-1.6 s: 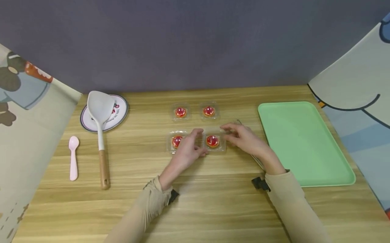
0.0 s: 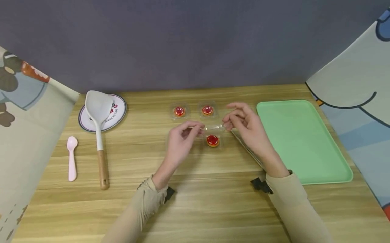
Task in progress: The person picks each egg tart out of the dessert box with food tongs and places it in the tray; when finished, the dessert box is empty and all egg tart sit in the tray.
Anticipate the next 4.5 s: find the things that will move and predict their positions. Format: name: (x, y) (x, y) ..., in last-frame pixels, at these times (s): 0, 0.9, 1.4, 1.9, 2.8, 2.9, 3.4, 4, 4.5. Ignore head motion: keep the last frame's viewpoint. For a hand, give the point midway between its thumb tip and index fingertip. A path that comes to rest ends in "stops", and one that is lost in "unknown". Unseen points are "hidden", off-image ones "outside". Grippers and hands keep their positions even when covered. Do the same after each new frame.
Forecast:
clear plastic dome lid: (214, 126) (219, 133) (232, 151) (235, 159) stops
left hand: (203, 127) (209, 132) (222, 148) (225, 158) (225, 159) (224, 158) (193, 133) (158, 128) (164, 135)
right hand: (231, 111) (234, 124) (244, 143) (246, 153) (247, 148) (247, 145) (238, 139) (211, 134) (192, 132)

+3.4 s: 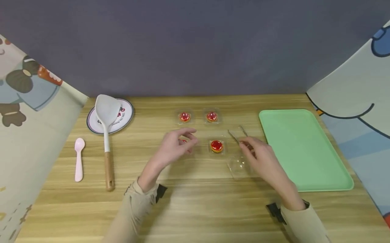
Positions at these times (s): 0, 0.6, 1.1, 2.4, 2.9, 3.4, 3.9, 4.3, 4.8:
left hand: (199, 137) (165, 131) (170, 138) (175, 145) stops
right hand: (242, 143) (216, 138) (197, 136) (194, 141) stops

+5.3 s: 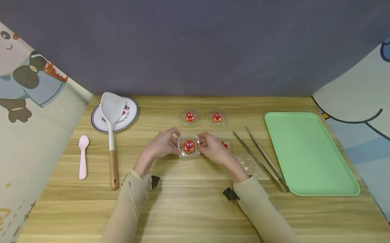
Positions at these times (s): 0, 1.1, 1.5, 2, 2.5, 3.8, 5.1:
clear plastic dome lid: (189, 146) (189, 145) (189, 145) (189, 145) (189, 145) (189, 148) (176, 131)
left hand: (183, 146) (181, 147) (181, 147) (181, 147) (182, 145) (181, 143) (165, 132)
right hand: (200, 142) (200, 141) (200, 142) (200, 142) (200, 142) (199, 145) (190, 128)

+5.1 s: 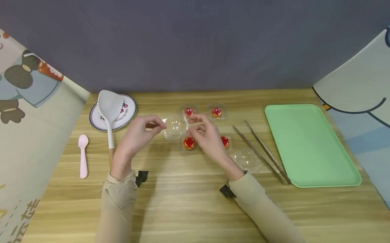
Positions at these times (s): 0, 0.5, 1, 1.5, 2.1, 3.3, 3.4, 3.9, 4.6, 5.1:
clear plastic dome lid: (175, 128) (169, 126) (165, 133) (163, 137) (165, 140) stops
left hand: (164, 129) (158, 123) (156, 128) (154, 131) (155, 135) (147, 122) (147, 118) (165, 109) (181, 114) (182, 115)
right hand: (190, 124) (182, 125) (177, 132) (175, 132) (176, 137) (187, 118) (191, 114) (201, 101) (200, 108) (200, 111)

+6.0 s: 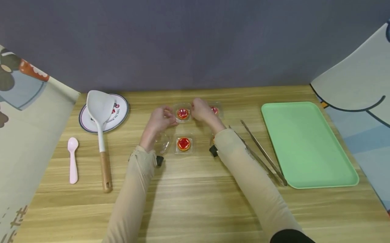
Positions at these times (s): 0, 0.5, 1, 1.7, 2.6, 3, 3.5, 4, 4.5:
clear plastic dome lid: (183, 113) (182, 113) (183, 114) (183, 114) (183, 114) (183, 114) (182, 112) (179, 109) (167, 103)
left hand: (175, 115) (175, 115) (176, 116) (176, 116) (175, 116) (176, 117) (175, 115) (171, 114) (158, 111)
right hand: (195, 112) (193, 110) (193, 109) (190, 106) (191, 108) (192, 112) (190, 108) (187, 103) (178, 98)

